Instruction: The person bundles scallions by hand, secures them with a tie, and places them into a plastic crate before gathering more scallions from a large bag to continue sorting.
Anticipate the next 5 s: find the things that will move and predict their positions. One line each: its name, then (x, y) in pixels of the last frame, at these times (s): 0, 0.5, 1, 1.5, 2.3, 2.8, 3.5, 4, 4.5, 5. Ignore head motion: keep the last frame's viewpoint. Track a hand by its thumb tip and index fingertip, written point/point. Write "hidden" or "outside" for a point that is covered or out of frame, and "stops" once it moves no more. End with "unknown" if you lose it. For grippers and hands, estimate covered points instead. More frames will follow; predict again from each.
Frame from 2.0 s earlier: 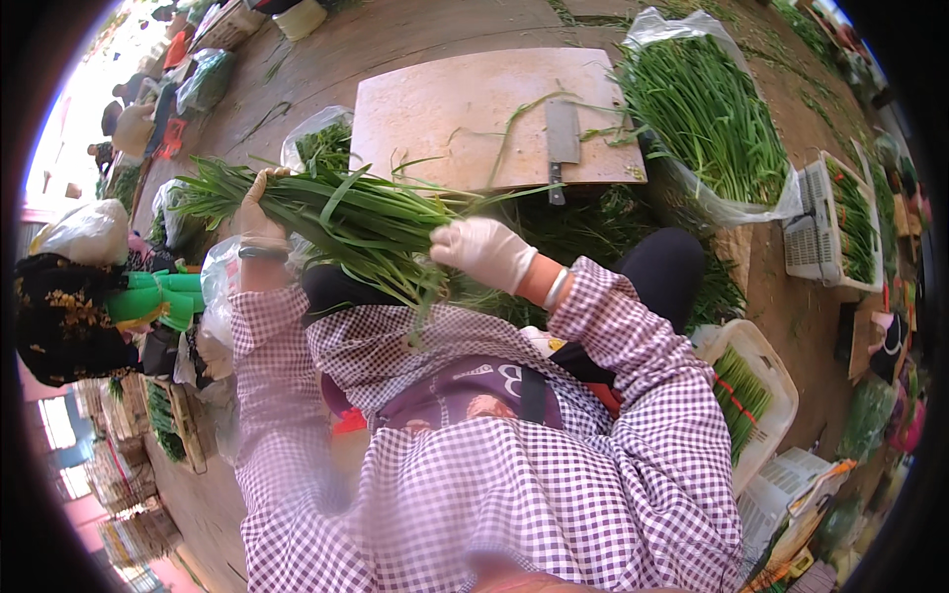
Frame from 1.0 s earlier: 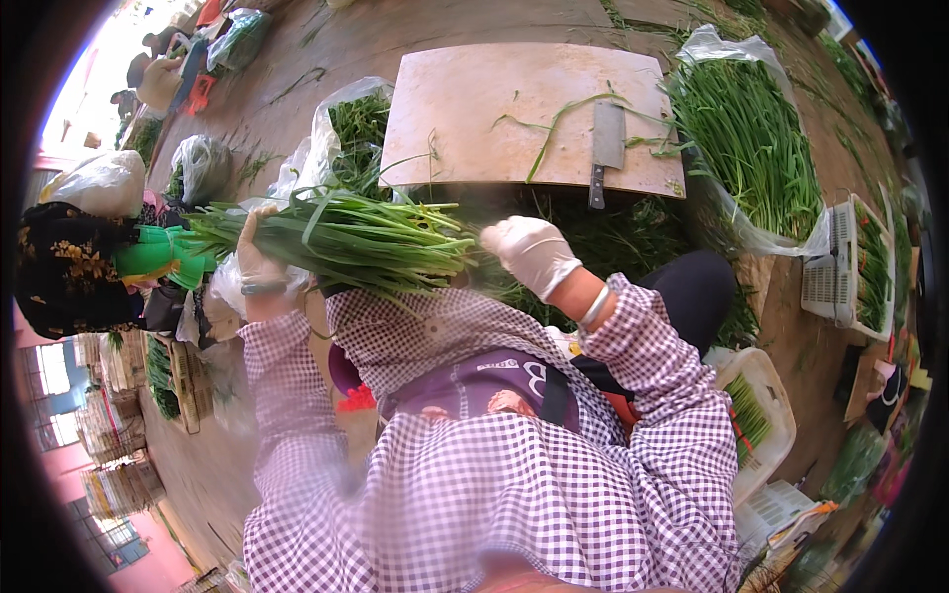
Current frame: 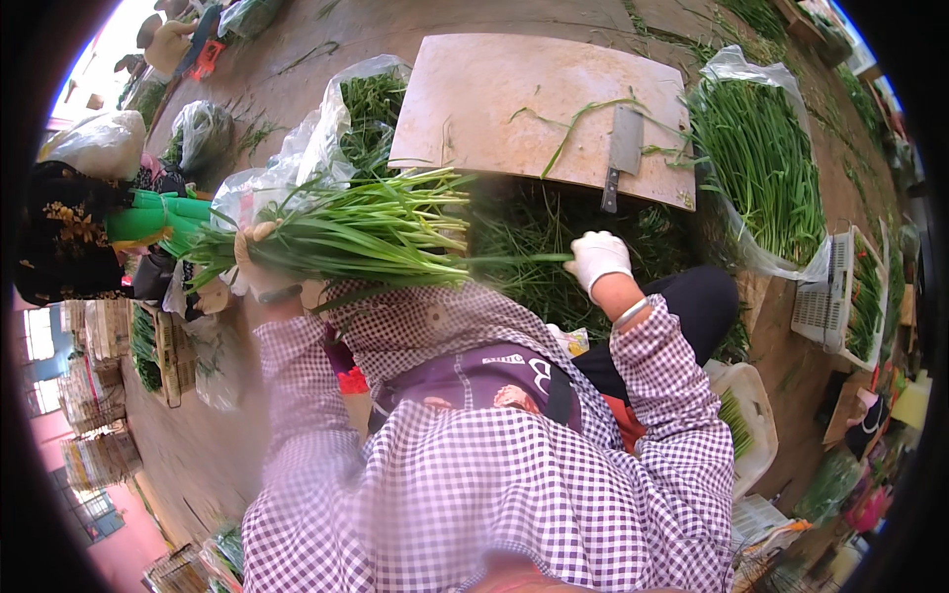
bunch of green scallions: (344, 234) (344, 239) (345, 240) (344, 242) (343, 243) (346, 249) (349, 248) stops
left hand: (240, 234)/(249, 238) (241, 242)/(250, 242) (244, 246)/(254, 247) (243, 247)/(253, 247) (243, 247)/(255, 250) (253, 247)/(261, 255) stops
right hand: (572, 264)/(582, 259) (474, 283)/(480, 275) (527, 268)/(535, 272) (456, 282)/(463, 279) (454, 285)/(458, 273) (472, 291)/(479, 289) (449, 237)/(447, 237) (519, 239)/(520, 238) (444, 280)/(443, 272) (490, 271)/(496, 261)

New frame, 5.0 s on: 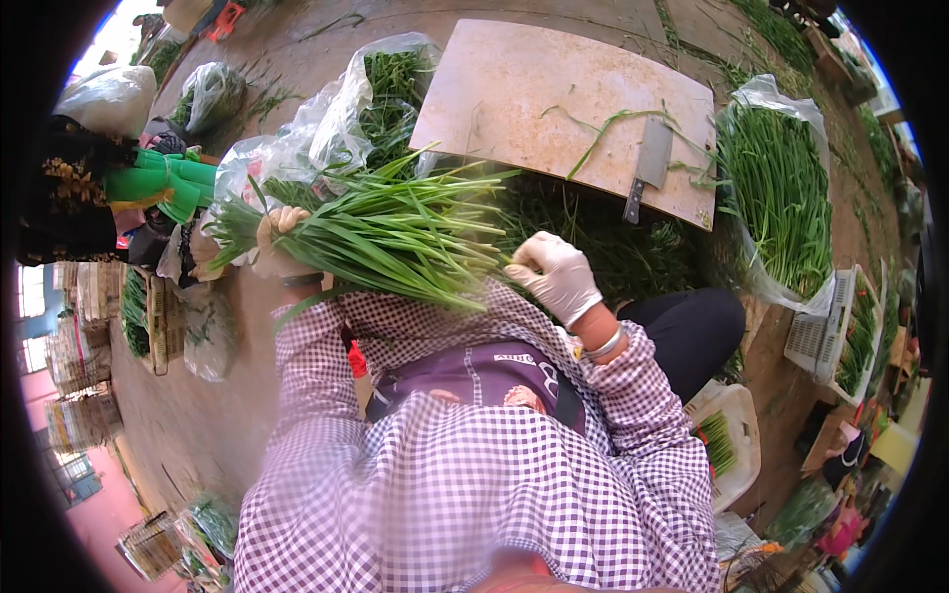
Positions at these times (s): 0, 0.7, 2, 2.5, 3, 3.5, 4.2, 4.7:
left hand: (265, 220)/(273, 232) (267, 220)/(274, 232) (268, 220)/(277, 228) (266, 220)/(275, 223) (268, 219)/(277, 229) (263, 226)/(274, 229) (268, 248)/(277, 239) (262, 243)/(272, 234)
right hand: (515, 269)/(521, 260) (544, 258)/(546, 251) (543, 236)/(555, 223) (494, 207)/(493, 203) (583, 227)/(592, 228) (459, 221)/(465, 210) (584, 218)/(583, 219) (487, 243)/(487, 244)

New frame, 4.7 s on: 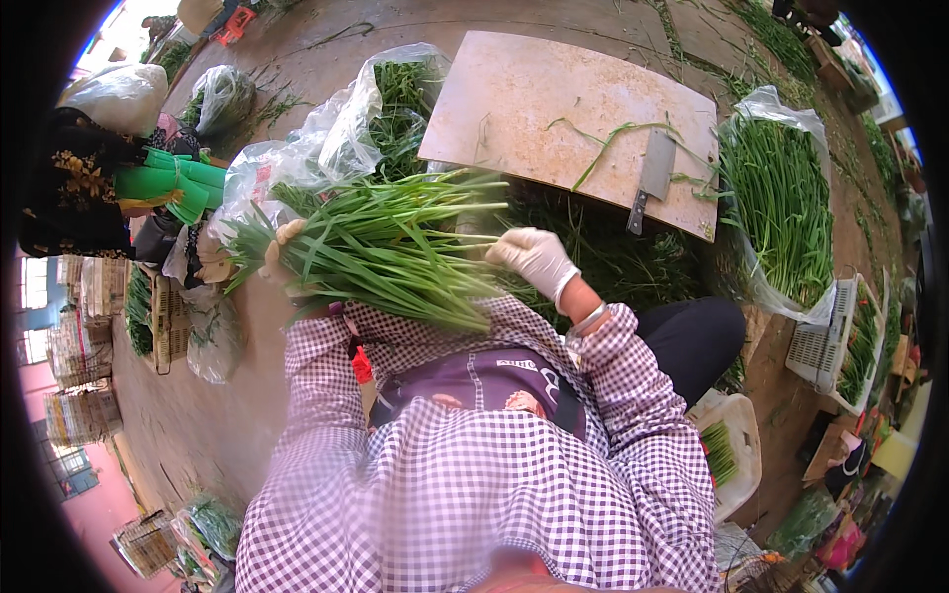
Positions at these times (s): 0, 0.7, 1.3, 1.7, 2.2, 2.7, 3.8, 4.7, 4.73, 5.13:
left hand: (271, 247)/(282, 239) (276, 243)/(285, 239) (280, 239)/(289, 237) (280, 237)/(290, 236) (278, 239)/(287, 236) (279, 238)/(289, 239) (288, 235)/(297, 234) stops
right hand: (493, 253)/(493, 254) (472, 213)/(474, 212) (550, 221)/(555, 217) (490, 196)/(488, 190) (529, 192)/(530, 186) (599, 222)/(584, 229) (509, 219)/(515, 216) (472, 227)/(474, 227) (476, 227)/(478, 227) (520, 214)/(527, 196)

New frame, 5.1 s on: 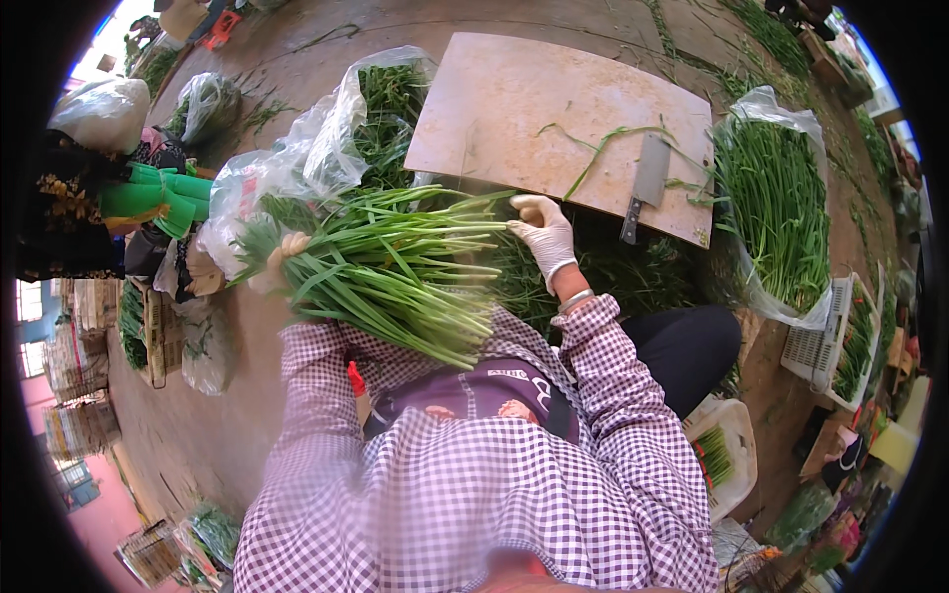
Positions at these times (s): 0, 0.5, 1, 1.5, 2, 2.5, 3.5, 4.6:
left hand: (274, 252)/(283, 254) (275, 252)/(284, 254) (273, 253)/(282, 254) (274, 253)/(283, 255) (275, 250)/(283, 249) (278, 248)/(286, 249) (278, 247)/(286, 249) (263, 269)/(273, 256)
right hand: (510, 225)/(517, 207) (523, 214)/(528, 212) (482, 198)/(481, 193) (542, 227)/(547, 225) (518, 225)/(524, 227) (464, 244)/(454, 242) (434, 256)/(420, 249) (380, 261)/(382, 257)

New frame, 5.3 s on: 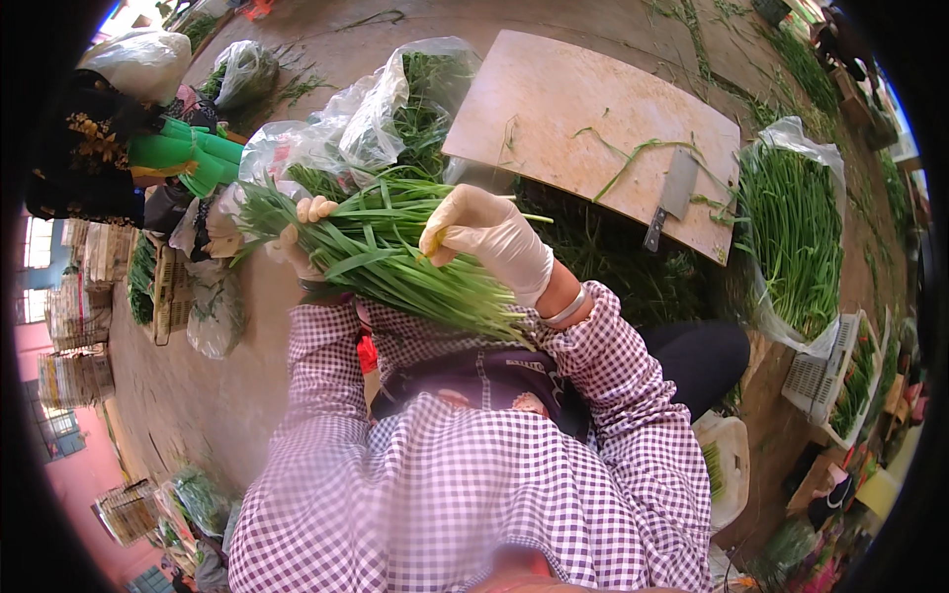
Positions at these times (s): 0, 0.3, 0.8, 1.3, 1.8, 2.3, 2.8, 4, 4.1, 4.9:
bunch of green scallions: (384, 246) (382, 245) (398, 244) (394, 245) (393, 244) (392, 237) (394, 228) (397, 233) stops
left hand: (290, 230)/(300, 220) (285, 227)/(298, 220) (296, 231)/(308, 220) (294, 234)/(307, 224) (295, 227)/(308, 218) (296, 227)/(310, 216) (303, 225)/(321, 206) (309, 222)/(318, 219) stops
right hand: (444, 230)/(442, 226) (469, 218)/(469, 211) (522, 234)/(526, 217) (449, 341)/(437, 309) (444, 303)/(436, 282) (460, 289)/(427, 229) (486, 209)/(482, 172) (460, 318)/(439, 288) (465, 317)/(447, 295) (623, 296)/(623, 297)

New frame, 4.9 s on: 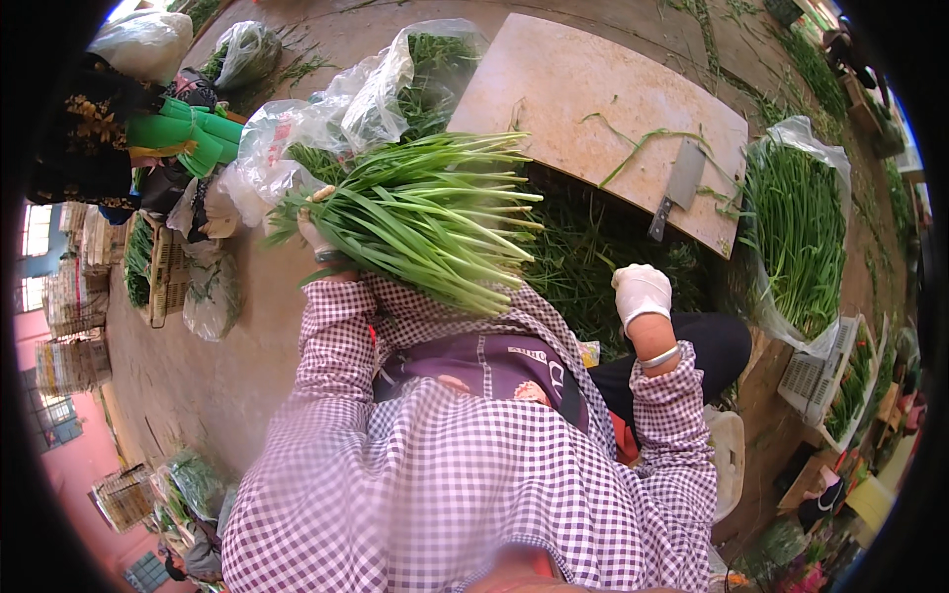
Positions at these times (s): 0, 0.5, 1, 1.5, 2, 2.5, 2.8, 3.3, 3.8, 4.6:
right hand: (627, 284)/(627, 285) (497, 323)/(488, 303) (580, 283)/(579, 260) (517, 305)/(520, 303) (522, 251)/(528, 244) (518, 260)/(521, 245) (553, 243)/(552, 246) (486, 287)/(491, 267) (532, 266)/(534, 260) (476, 271)/(481, 259)

